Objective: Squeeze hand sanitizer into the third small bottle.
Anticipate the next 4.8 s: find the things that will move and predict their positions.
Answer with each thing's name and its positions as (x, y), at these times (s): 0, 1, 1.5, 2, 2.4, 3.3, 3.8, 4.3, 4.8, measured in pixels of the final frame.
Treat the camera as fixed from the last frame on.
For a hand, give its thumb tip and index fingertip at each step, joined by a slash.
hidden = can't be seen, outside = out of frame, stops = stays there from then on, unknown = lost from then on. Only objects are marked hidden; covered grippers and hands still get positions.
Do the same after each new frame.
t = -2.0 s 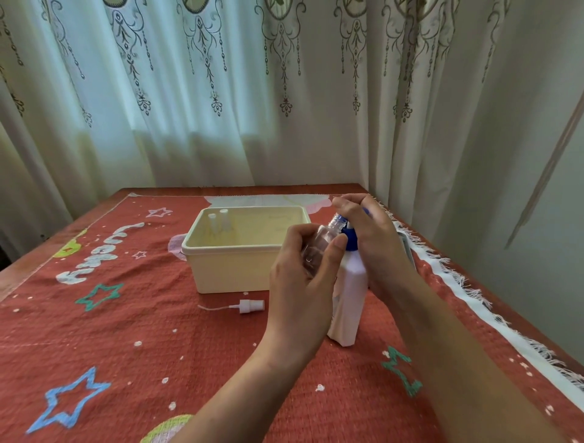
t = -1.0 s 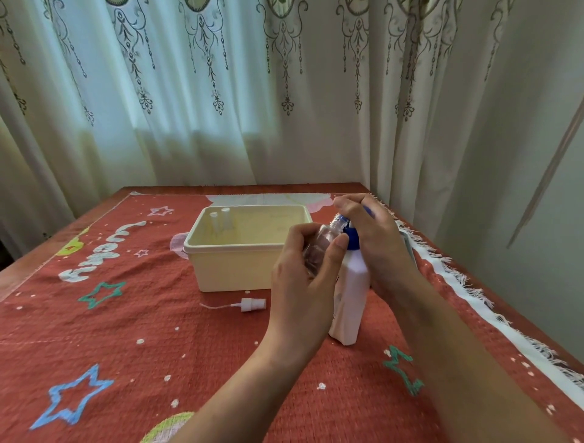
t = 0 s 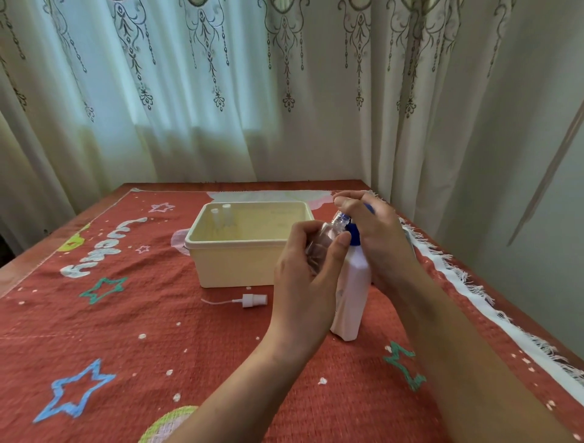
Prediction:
right hand: (338, 199)/(335, 197) (336, 198)/(339, 198) (337, 197)/(340, 199) (341, 197)/(334, 205) (341, 189)/(333, 202) stops

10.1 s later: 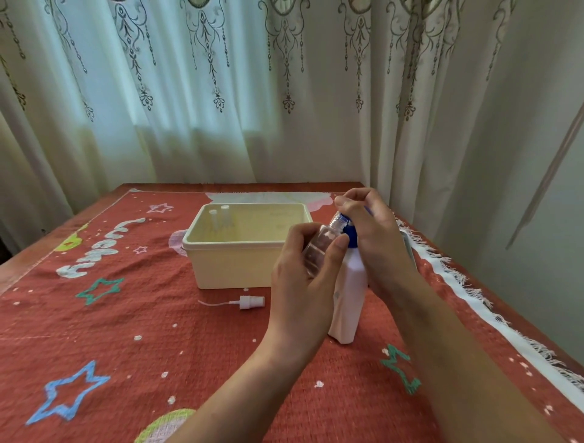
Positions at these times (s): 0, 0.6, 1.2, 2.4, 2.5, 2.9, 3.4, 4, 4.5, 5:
right hand: (338, 197)/(340, 198) (340, 189)/(337, 195) (350, 186)/(338, 200) (346, 195)/(341, 199) (349, 188)/(340, 199) (346, 194)/(341, 197) (347, 198)/(341, 200) (348, 191)/(339, 198) stops

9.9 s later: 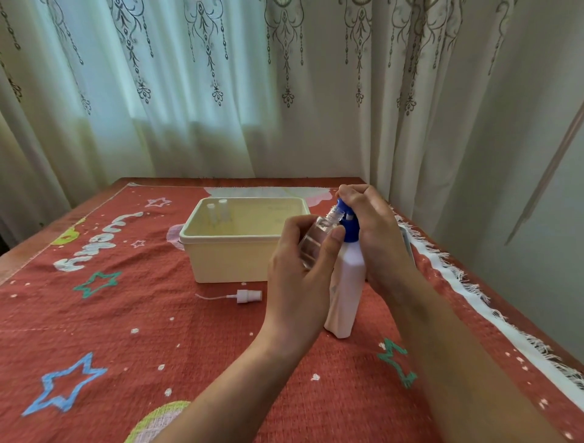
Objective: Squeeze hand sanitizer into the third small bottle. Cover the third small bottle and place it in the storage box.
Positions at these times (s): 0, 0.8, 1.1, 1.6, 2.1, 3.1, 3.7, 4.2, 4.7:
small clear plastic bottle: (318, 237) (318, 238) (319, 234) (318, 234) (319, 236) (317, 236) (315, 240) (279, 217) (208, 253)
left hand: (343, 226)/(333, 220) (340, 227)/(334, 222) (340, 222)/(333, 219) (339, 224)/(332, 218) (340, 225)/(333, 221) (341, 227)/(333, 220) (336, 230)/(330, 222) (296, 207)/(285, 199) (225, 249)/(210, 233)
right hand: (342, 186)/(336, 193) (342, 189)/(338, 190) (345, 179)/(337, 194) (344, 182)/(334, 193) (343, 183)/(336, 194) (342, 184)/(336, 193) (354, 179)/(336, 195) (383, 155)/(364, 161) (258, 233)/(243, 217)

